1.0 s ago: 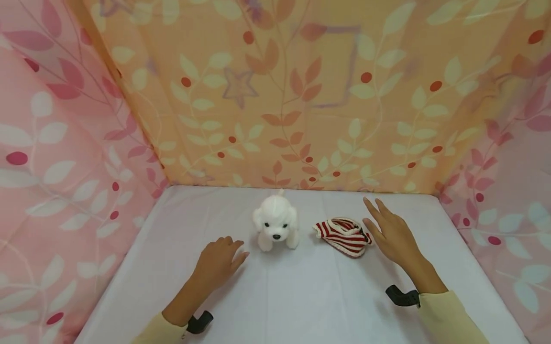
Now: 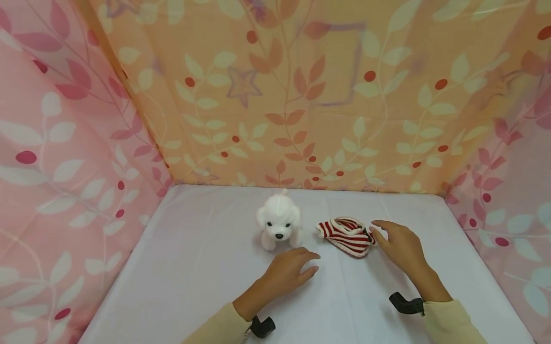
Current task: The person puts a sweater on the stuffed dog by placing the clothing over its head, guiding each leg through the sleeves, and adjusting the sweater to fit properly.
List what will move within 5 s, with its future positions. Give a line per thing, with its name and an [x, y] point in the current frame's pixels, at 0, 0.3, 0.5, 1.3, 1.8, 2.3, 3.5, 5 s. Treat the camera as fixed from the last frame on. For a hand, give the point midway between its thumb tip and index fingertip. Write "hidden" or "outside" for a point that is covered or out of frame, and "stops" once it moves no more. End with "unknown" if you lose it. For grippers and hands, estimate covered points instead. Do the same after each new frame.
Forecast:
red and white striped sweater: [348, 236] [348, 236] [348, 236] [350, 236] [350, 237] [351, 237] [333, 211] [279, 204]
left hand: [318, 265] [328, 252] [329, 240] [332, 234] [332, 231] [333, 231] [308, 208] [253, 202]
right hand: [373, 228] [370, 228] [371, 227] [366, 234] [363, 232] [365, 233] [350, 201] [294, 191]

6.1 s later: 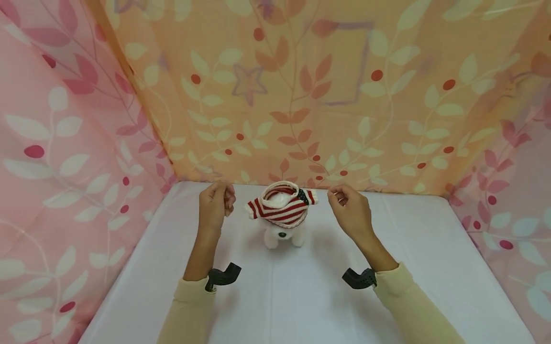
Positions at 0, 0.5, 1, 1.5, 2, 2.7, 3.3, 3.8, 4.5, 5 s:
red and white striped sweater: [282, 207] [282, 207] [282, 208] [282, 206] [282, 209] [283, 207] [283, 216] [283, 217] [282, 218] [282, 225]
left hand: [228, 188] [243, 204] [255, 215] [258, 213] [254, 216] [261, 223] [257, 229] [260, 234] [271, 234] [263, 243]
right hand: [328, 194] [315, 209] [305, 210] [304, 209] [309, 224] [301, 223] [302, 228] [300, 234] [293, 233] [295, 239]

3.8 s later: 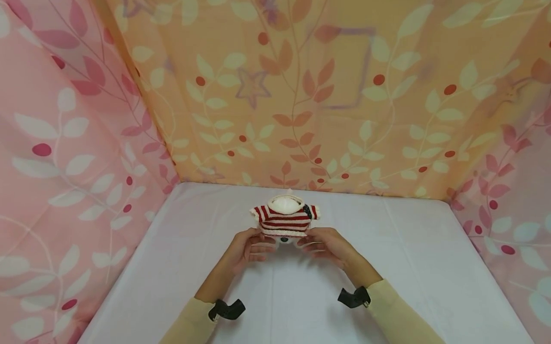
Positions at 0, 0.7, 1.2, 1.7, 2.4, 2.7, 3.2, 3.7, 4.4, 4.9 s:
red and white striped sweater: [285, 219] [284, 219] [284, 226] [284, 228] [283, 227] [283, 230] [283, 228] [283, 228] [284, 232] [285, 238]
left hand: [261, 235] [272, 235] [264, 244] [260, 231] [262, 225] [261, 228] [247, 218] [260, 199] [279, 210] [282, 218]
right hand: [302, 236] [295, 235] [296, 240] [303, 229] [302, 222] [304, 225] [318, 214] [297, 202] [290, 209] [292, 219]

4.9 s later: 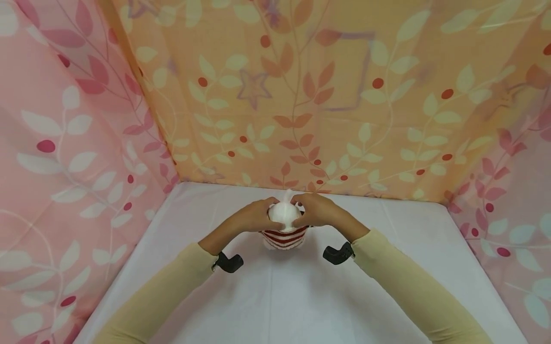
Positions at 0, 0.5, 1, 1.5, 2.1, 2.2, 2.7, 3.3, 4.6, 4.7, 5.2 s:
red and white striped sweater: [284, 238] [284, 241] [286, 242] [286, 236] [288, 240] [288, 240] [290, 243] [293, 245] [289, 236] stops
left hand: [281, 217] [281, 219] [281, 220] [276, 213] [273, 221] [273, 221] [273, 224] [276, 226] [263, 228] [266, 236] [289, 247]
right hand: [291, 219] [289, 219] [290, 221] [296, 211] [300, 219] [300, 220] [304, 221] [307, 223] [318, 203] [317, 197] [286, 207]

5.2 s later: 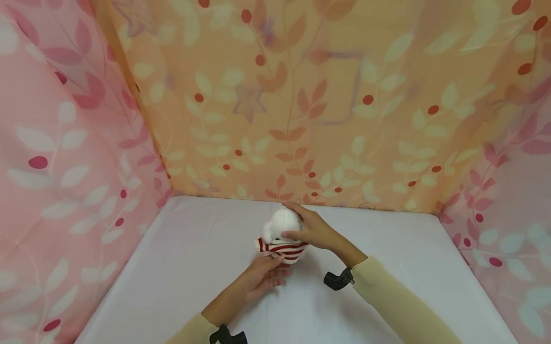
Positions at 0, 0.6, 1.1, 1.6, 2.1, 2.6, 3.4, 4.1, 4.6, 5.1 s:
white stuffed dog: [282, 230] [286, 234] [285, 232] [285, 232] [285, 232] [285, 232] [288, 226] [298, 247] [301, 253] [306, 253]
red and white striped sweater: [283, 251] [286, 257] [282, 254] [284, 254] [285, 254] [285, 254] [288, 241] [297, 233] [301, 233] [305, 229]
left hand: [285, 259] [288, 268] [278, 265] [260, 248] [263, 246] [269, 245] [272, 247] [282, 255] [285, 258] [290, 244]
right hand: [282, 219] [282, 222] [283, 218] [313, 210] [308, 238] [299, 243] [299, 246] [311, 254] [318, 259] [322, 255]

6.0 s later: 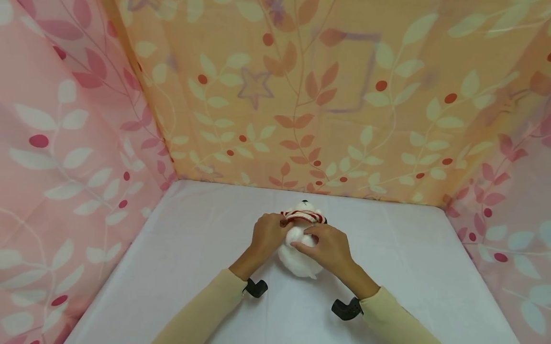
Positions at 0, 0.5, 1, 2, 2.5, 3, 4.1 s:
red and white striped sweater: [304, 217] [306, 219] [305, 224] [299, 223] [296, 224] [297, 226] [293, 227]
left hand: [291, 226] [287, 227] [293, 236] [288, 234] [289, 233] [294, 243] [284, 237]
right hand: [297, 243] [298, 238] [300, 238] [302, 229] [296, 229] [301, 227] [299, 224]

